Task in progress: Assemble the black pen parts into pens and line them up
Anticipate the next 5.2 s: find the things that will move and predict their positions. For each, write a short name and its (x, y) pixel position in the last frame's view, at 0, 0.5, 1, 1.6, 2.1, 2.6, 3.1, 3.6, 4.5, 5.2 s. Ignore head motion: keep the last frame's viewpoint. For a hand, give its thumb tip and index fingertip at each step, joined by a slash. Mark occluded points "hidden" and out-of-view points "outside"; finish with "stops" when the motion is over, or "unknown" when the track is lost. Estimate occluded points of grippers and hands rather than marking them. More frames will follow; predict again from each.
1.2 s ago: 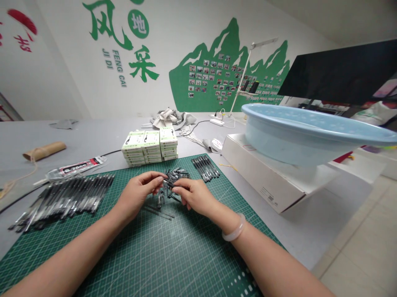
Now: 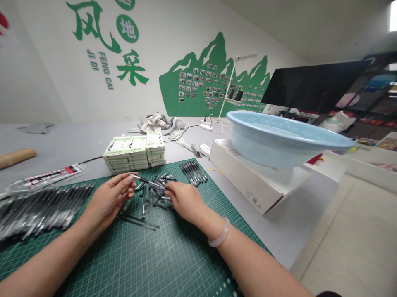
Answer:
black gel pen: (151, 183) (200, 173) hidden hidden hidden hidden hidden hidden hidden hidden
black gel pen: hidden hidden hidden hidden hidden (150, 206) (154, 205) (157, 205) (160, 212) (151, 198)
left hand: (136, 178)/(137, 175) (140, 183)/(141, 179) (142, 185)/(142, 182) (101, 187)/(95, 191) (118, 183)/(118, 186) (136, 175)/(144, 181) (139, 175)/(144, 185) (140, 175)/(148, 181) (150, 185)/(154, 193) (139, 177)/(142, 184)
right hand: (168, 191)/(165, 190) (200, 175)/(201, 176) (197, 179)/(200, 177) (198, 176)/(200, 175) (196, 176)/(198, 177) (149, 203)/(151, 208) (147, 198)/(148, 210) (149, 199)/(149, 209) (149, 198)/(151, 208) (151, 204)/(156, 205)

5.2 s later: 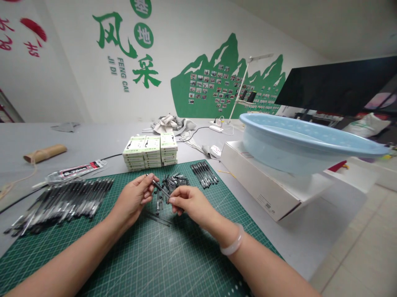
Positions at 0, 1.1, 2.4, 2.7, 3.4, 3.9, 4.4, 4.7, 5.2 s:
black gel pen: (166, 195) (202, 176) hidden hidden hidden hidden hidden hidden hidden
black gel pen: hidden hidden (112, 184) (115, 179) (185, 187) (190, 185) stops
left hand: (156, 174)/(158, 181) (161, 183)/(162, 183) (111, 188)/(106, 191) (124, 180)/(115, 186) (159, 194)/(157, 196) (156, 201)/(161, 202) (161, 205)/(161, 197) (160, 207)/(159, 202) (155, 197)/(157, 196)
right hand: (167, 200)/(171, 202) (207, 177)/(209, 177) (189, 181)/(186, 183) (185, 184)/(181, 182) (182, 182)/(187, 180) (187, 178)/(192, 177) (185, 180)/(190, 179) stops

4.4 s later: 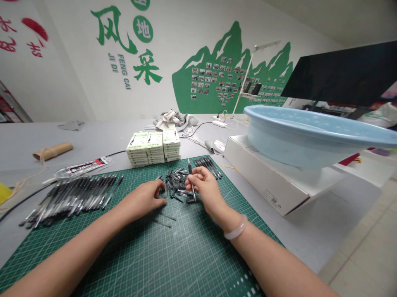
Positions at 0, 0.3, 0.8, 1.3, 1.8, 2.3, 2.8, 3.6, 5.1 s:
black gel pen: (191, 180) (191, 180) (191, 180) (185, 184) (158, 205) (186, 189) (185, 194) (192, 188) (187, 188)
left hand: (164, 200)/(165, 192) (164, 201)/(163, 197) (158, 192)/(161, 191) (165, 190)/(166, 191) (155, 186)/(155, 186) (158, 182)/(158, 181) (166, 188)/(166, 188) (169, 182)/(169, 181) (172, 184)/(173, 177)
right hand: (188, 174)/(193, 174) (188, 175)/(193, 173) (188, 177)/(191, 175) (183, 185)/(186, 180) (155, 219)/(157, 210) (173, 188)/(170, 184) (173, 190)/(173, 188) (180, 183)/(182, 181) (174, 185)/(175, 192)

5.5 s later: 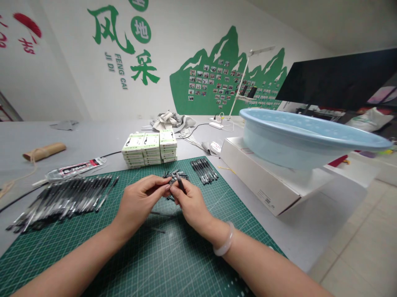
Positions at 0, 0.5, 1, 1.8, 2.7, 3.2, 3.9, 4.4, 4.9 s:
black gel pen: (183, 189) (184, 189) (172, 189) (172, 189) (174, 178) (201, 173) hidden hidden hidden
black gel pen: hidden hidden hidden hidden hidden hidden (114, 185) (167, 190) (190, 176)
left hand: (169, 186)/(171, 182) (169, 185)/(172, 182) (161, 176)/(160, 173) (161, 177)/(161, 175) (152, 171)/(150, 169) (150, 173)/(149, 172) (114, 190)/(110, 191) (169, 186)/(165, 193) (165, 195)/(169, 194)
right hand: (171, 187)/(171, 195) (170, 188)/(172, 194) (172, 182)/(168, 186) (171, 190)/(167, 195) (184, 183)/(184, 185) (206, 174)/(206, 172) (204, 173)/(205, 171) (165, 197)/(162, 183) (187, 176)/(187, 169)

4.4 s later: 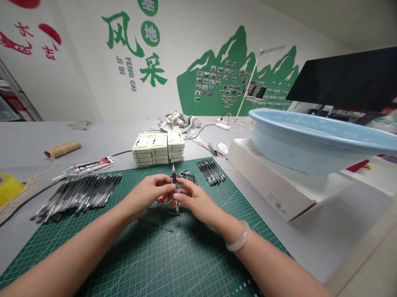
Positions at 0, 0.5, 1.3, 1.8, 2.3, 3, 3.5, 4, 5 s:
black gel pen: (176, 189) (199, 176) (200, 176) (200, 175) (184, 183) (181, 186) (183, 186) (197, 170) (204, 171)
silver pen tip: hidden hidden hidden (169, 186) (158, 168) (167, 175) (168, 174) (185, 159) hidden
left hand: (177, 186)/(173, 193) (173, 195)/(177, 194) (171, 192)/(171, 194) (171, 185)/(168, 185) (160, 167)/(158, 164) (168, 172)/(167, 169) (170, 174)/(168, 171) (162, 169)/(158, 163) (119, 175)/(112, 178)
right hand: (173, 196)/(171, 182) (195, 176)/(194, 169) (195, 177)/(195, 172) (195, 176)/(194, 172) (183, 189)/(178, 185) (181, 191)/(176, 190) (179, 190)/(176, 190) (201, 177)/(202, 180) (211, 177)/(214, 175)

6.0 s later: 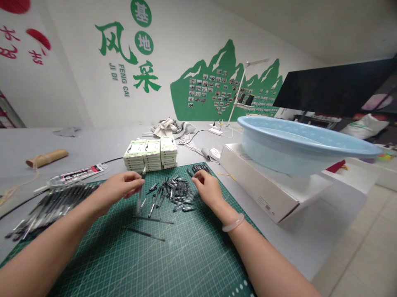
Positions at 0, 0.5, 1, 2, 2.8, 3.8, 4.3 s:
black gel pen: (141, 186) (188, 183) (195, 178) (179, 190) (188, 186) (183, 190) (171, 194)
left hand: (145, 182)/(138, 187) (169, 192)/(170, 191) (177, 211)/(178, 208) (160, 184)/(161, 180) (164, 186)/(162, 180) (166, 186)/(165, 182) (158, 181)/(158, 179)
right hand: (193, 179)/(194, 179) (184, 184)/(185, 175) (192, 178)/(193, 173) (175, 191)/(171, 192) (176, 191)/(176, 188) (171, 193)/(174, 196) (171, 199)/(165, 201)

